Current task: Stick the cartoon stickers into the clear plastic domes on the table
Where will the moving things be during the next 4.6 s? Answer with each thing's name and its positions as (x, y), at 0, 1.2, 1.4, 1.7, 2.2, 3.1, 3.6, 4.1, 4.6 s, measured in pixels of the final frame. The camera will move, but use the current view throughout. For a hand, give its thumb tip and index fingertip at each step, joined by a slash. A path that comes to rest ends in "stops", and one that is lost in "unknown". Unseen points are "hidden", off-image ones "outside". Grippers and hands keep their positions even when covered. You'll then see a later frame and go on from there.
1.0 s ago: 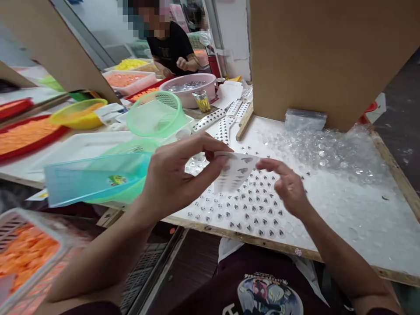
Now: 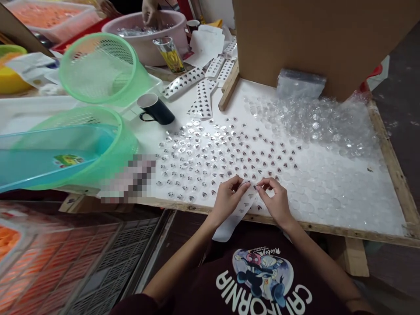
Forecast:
small cartoon sticker: hidden (266, 190) (292, 178) (285, 184) stops
left hand: (250, 183)/(243, 192) (260, 198)/(249, 207) (253, 197)/(245, 206) (249, 195)/(241, 204) (248, 193)/(241, 203) (247, 192)/(240, 202) (247, 194)/(249, 197) (245, 188)/(246, 184) (247, 196)/(247, 191)
right hand: (258, 187)/(258, 186) (272, 188)/(279, 179) (294, 178)/(305, 170) (286, 184)/(292, 175) (285, 182)/(285, 172) (279, 189)/(278, 188) (260, 192)/(256, 196) (248, 193)/(247, 195) (253, 191)/(252, 198)

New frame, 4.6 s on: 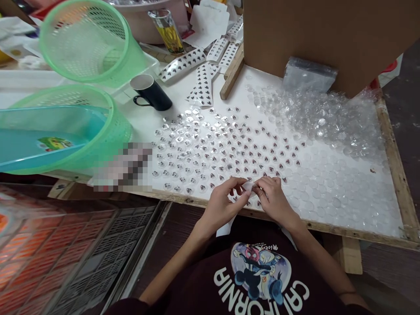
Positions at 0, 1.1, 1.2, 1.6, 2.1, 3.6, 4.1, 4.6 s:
white cartoon sticker sheet: (236, 207) (241, 200) stops
small cartoon sticker: hidden (248, 183) (251, 184) (254, 186) (256, 186) (296, 165) (297, 175) (295, 176)
left hand: (248, 192)/(248, 187) (245, 184)/(237, 195) (245, 185)/(238, 196) (246, 187)/(241, 197) stops
right hand: (254, 187)/(252, 194) (252, 183)/(258, 167) (252, 184)/(260, 168) (257, 183)/(267, 169) (257, 187)/(267, 173) (297, 165)/(303, 158) (298, 172)/(298, 176) (297, 173)/(299, 172)

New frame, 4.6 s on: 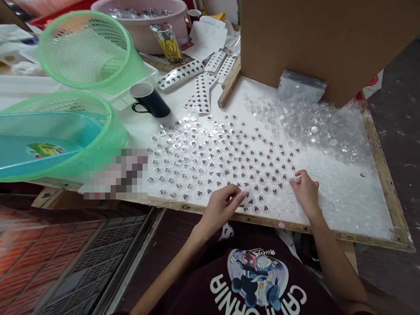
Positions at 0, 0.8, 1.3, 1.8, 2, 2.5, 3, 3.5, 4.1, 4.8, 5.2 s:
white cartoon sticker sheet: (241, 206) (241, 210) (241, 210) (241, 211) (242, 210) (248, 212) (243, 212) stops
small cartoon sticker: hidden hidden (256, 193) (259, 194) (267, 186) (265, 188) (277, 198) (274, 198) (283, 196) (275, 211) (274, 211)
left hand: (245, 193)/(239, 204) (250, 194)/(250, 196) (249, 192)/(243, 203) (250, 192)/(242, 204) (249, 192)/(243, 204) (253, 195)/(248, 205) (249, 191)/(244, 202) stops
right hand: (292, 178)/(295, 177) (258, 194)/(258, 198) (260, 194)/(260, 196) (261, 195)/(263, 199) (269, 187)/(270, 186) (269, 186)/(278, 177) (278, 197)/(283, 189) (275, 199)/(274, 189) (285, 197)/(284, 196) (276, 210)/(277, 214) (277, 210)/(277, 210)

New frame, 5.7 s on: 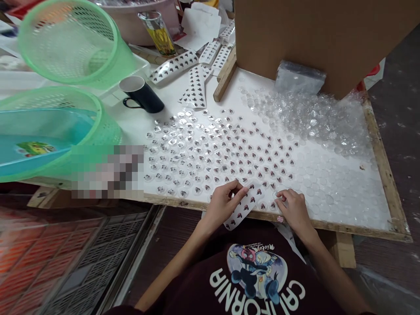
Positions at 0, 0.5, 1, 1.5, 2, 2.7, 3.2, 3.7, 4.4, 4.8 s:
small cartoon sticker: hidden hidden hidden hidden hidden (259, 191) (291, 194) (282, 206) stops
left hand: (247, 188)/(243, 198) (247, 188)/(243, 198) (248, 188)/(242, 198) (250, 190)/(248, 194) (250, 189)/(246, 198) (256, 192)/(250, 202) (250, 190)/(247, 197) stops
right hand: (278, 198)/(277, 199) (281, 192)/(282, 194) (275, 182)/(275, 185) (260, 192)/(260, 195) (260, 190)/(258, 188) (261, 190)/(266, 177) (294, 192)/(302, 182) (284, 206)/(286, 196) (297, 199)/(297, 199) (293, 207)/(292, 211)

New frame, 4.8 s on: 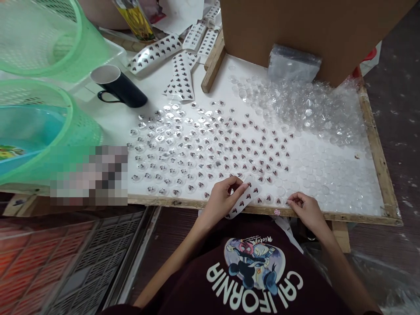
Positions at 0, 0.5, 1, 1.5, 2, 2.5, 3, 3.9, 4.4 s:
white cartoon sticker sheet: (241, 201) (241, 201) (249, 206) (250, 207) (253, 208) (249, 207) stops
small cartoon sticker: hidden hidden hidden (264, 194) (263, 192) (299, 192) (290, 191) (282, 190) (279, 191)
left hand: (246, 185)/(243, 193) (247, 185)/(244, 193) (256, 190)/(253, 196) (255, 188)/(252, 196) (261, 192)/(258, 201) (255, 189)/(253, 197) stops
right hand: (289, 200)/(288, 203) (289, 198)/(291, 199) (264, 196)/(265, 198) (267, 194)/(266, 197) (266, 191)/(273, 182) (301, 190)/(310, 184) (293, 192)/(295, 183) (283, 189)/(283, 193) (281, 189)/(283, 186)

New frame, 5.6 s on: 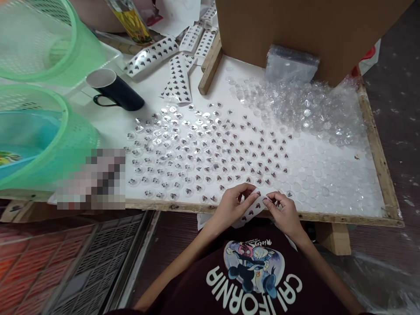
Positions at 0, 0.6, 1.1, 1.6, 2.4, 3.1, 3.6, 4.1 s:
white cartoon sticker sheet: (251, 210) (253, 209) (261, 208) (254, 205) (252, 205) stops
small cartoon sticker: hidden (273, 188) (275, 187) (288, 185) (286, 186) (278, 183) hidden hidden
left hand: (257, 194)/(257, 195) (256, 192)/(253, 200) (259, 196)/(256, 203) (254, 192)/(251, 199) (251, 191)/(249, 199) (251, 190)/(248, 197) (251, 189)/(249, 197) (252, 190)/(251, 192)
right hand: (265, 200)/(264, 203) (276, 191)/(276, 190) (279, 187)/(289, 180) (289, 185)/(296, 178) (290, 185)/(292, 176) (279, 183)/(279, 187) (272, 185)/(272, 185) (261, 194)/(264, 197)

